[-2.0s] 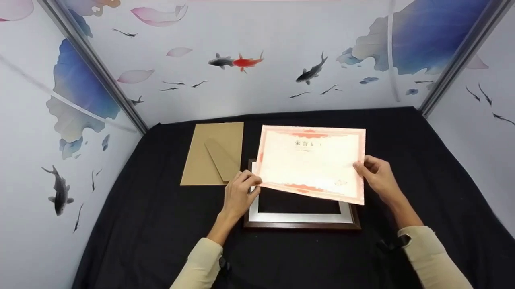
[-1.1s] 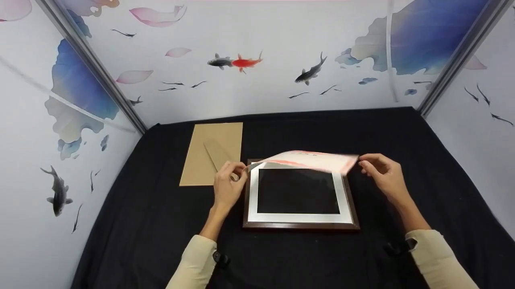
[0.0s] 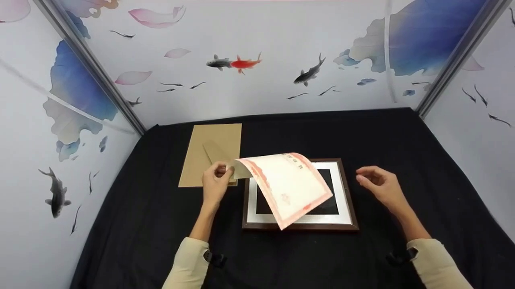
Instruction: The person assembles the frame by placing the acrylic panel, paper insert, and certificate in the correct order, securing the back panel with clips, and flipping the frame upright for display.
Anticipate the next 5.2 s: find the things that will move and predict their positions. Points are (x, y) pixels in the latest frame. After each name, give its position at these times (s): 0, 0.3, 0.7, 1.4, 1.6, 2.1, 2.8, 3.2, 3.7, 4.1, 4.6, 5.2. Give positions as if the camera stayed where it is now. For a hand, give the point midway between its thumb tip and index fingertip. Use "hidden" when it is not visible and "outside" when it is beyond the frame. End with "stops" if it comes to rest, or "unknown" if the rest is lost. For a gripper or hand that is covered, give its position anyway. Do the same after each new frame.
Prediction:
red-bordered certificate with white back: (283, 181) (282, 169) (252, 157) (246, 148) (247, 158) (251, 160) (256, 162) (258, 163) (261, 165) (265, 167) (275, 167) (290, 167)
left hand: (236, 169) (232, 172) (228, 178) (245, 180) (249, 181) (256, 183) (265, 185) (266, 186) (269, 189) (271, 191) (281, 204) (259, 188)
right hand: (361, 177) (358, 179) (352, 181) (343, 184) (337, 187) (326, 190) (315, 188) (308, 185) (303, 178) (305, 177) (313, 170) (329, 169)

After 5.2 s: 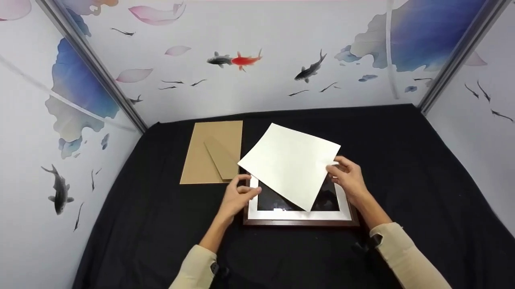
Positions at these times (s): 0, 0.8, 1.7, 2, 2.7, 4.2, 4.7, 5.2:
red-bordered certificate with white back: (291, 164) (298, 169) (301, 169) (299, 171) (295, 166) (298, 187) stops
left hand: (260, 184) (249, 166) (257, 154) (257, 156) (251, 173) (256, 193) (255, 197) (253, 197)
right hand: (330, 165) (338, 173) (344, 178) (345, 180) (348, 163) (343, 175) (344, 179) (347, 184)

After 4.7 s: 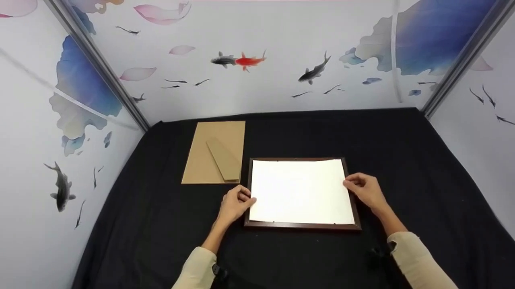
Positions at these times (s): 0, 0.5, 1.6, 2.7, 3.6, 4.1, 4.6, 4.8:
left hand: (257, 198) (255, 198) (255, 197) (236, 186) (226, 180) (229, 175) stops

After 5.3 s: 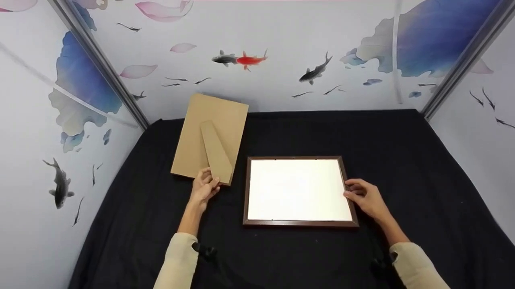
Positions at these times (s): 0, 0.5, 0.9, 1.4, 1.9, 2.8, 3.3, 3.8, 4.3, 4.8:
brown back panel with stand: (211, 138) (211, 113) (215, 108) (238, 109) (253, 116) (274, 127) (286, 136) (291, 147) (297, 158) (302, 167)
left hand: (221, 174) (216, 169) (218, 169) (229, 170) (235, 172) (238, 171) (240, 166) (247, 173) (253, 180) (258, 186)
right hand: (348, 188) (347, 188) (347, 188) (348, 187) (347, 153) (327, 147) (333, 159) (340, 170) (345, 180) (349, 187)

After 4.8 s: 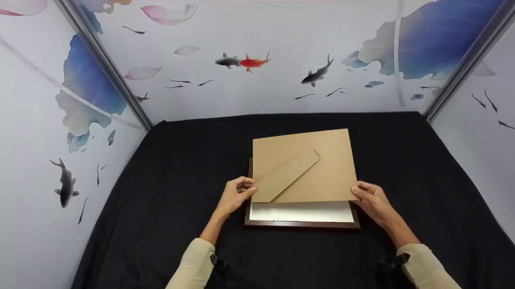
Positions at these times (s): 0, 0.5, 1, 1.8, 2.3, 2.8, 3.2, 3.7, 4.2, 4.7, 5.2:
brown back panel with stand: (304, 168) (309, 179) (308, 186) (309, 190) (309, 190) (301, 190) stops
left hand: (260, 187) (265, 195) (264, 199) (267, 199) (266, 198) (259, 198) (257, 201) (252, 196) stops
right hand: (351, 188) (356, 200) (357, 207) (359, 211) (359, 208) (352, 206) (350, 205) (351, 200) (348, 193) stops

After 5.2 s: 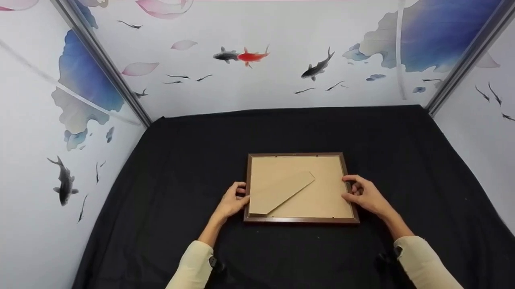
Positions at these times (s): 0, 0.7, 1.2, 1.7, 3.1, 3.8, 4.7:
right hand: (345, 188) (341, 195) (333, 207) (331, 206) (328, 206) (326, 205) (324, 203)

